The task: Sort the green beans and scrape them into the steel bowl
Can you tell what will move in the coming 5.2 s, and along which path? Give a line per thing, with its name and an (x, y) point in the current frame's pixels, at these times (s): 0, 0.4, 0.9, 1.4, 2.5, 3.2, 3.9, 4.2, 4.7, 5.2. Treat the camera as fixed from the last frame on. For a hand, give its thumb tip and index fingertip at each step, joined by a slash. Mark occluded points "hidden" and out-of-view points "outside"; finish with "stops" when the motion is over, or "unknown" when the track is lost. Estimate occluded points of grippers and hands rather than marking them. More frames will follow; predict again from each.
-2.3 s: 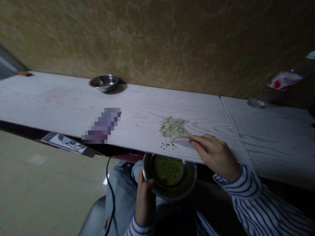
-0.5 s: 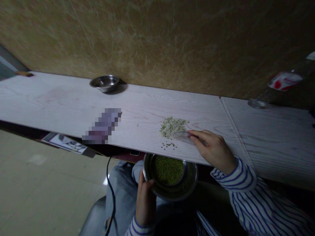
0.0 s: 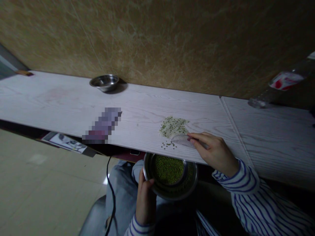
clear plastic protractor scraper: (182, 140) (180, 139) (180, 136) (179, 137) (180, 134) (177, 136) (175, 135) (175, 135) (176, 136) (177, 137)
right hand: (192, 139)/(185, 135) (189, 137)/(182, 134) (189, 135)/(182, 132) (187, 135)/(180, 131) (189, 133)/(182, 129) (187, 134)/(178, 132) stops

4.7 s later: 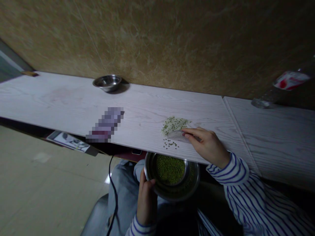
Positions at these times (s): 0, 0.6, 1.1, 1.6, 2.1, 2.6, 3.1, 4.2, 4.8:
steel bowl of green beans: (172, 176) (172, 176) (172, 176) (168, 176) (167, 174) hidden hidden (161, 178) (166, 179)
clear plastic protractor scraper: (178, 136) (178, 137) (176, 136) (172, 138) (182, 140) (186, 145) (173, 151) (175, 145) (189, 142)
right hand: (186, 134)/(180, 130) (187, 135)/(179, 132) (185, 134)/(178, 131) (182, 136)/(173, 134) (192, 141)/(184, 137) (194, 148)/(187, 140) (184, 153)/(176, 146) (181, 142)/(175, 135) (194, 140)/(189, 133)

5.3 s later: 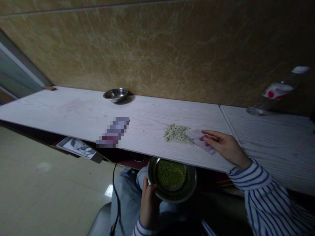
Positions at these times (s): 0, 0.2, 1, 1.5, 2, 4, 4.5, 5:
steel bowl of green beans: (172, 180) (175, 179) (177, 178) (178, 178) (178, 179) hidden (179, 182) (179, 182)
clear plastic protractor scraper: (199, 140) (201, 133) (198, 124) (195, 124) (191, 128) (192, 143) (201, 149) (193, 154)
left hand: (155, 182)/(153, 168) (158, 180)/(155, 166) (161, 177)/(157, 163) stops
right hand: (202, 139)/(199, 132) (204, 131)/(201, 126) (201, 122)/(198, 118) (198, 122)/(195, 119) (195, 126)/(190, 123) (195, 141)/(188, 137) (207, 146)/(200, 142) (200, 151)/(193, 147)

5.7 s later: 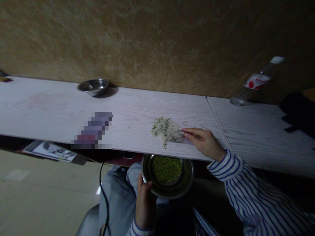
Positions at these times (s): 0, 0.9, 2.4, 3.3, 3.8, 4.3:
clear plastic protractor scraper: (179, 137) (196, 142) (192, 140) (191, 146) (190, 145) (186, 143)
right hand: (185, 134)/(179, 131) (204, 141)/(198, 137) (199, 138)/(194, 134) (199, 143)/(193, 140) (198, 142)/(192, 139) (194, 140)/(188, 137)

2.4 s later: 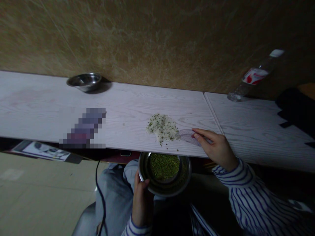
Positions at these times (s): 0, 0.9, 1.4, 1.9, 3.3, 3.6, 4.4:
clear plastic protractor scraper: (188, 136) (187, 143) (187, 142) (183, 139) (184, 138) (182, 140) (181, 140)
right hand: (196, 135)/(190, 130) (196, 140)/(190, 136) (195, 139)/(189, 136) (191, 137)/(185, 133) (192, 135)/(186, 132) (190, 137)/(184, 134) (189, 137)/(183, 133)

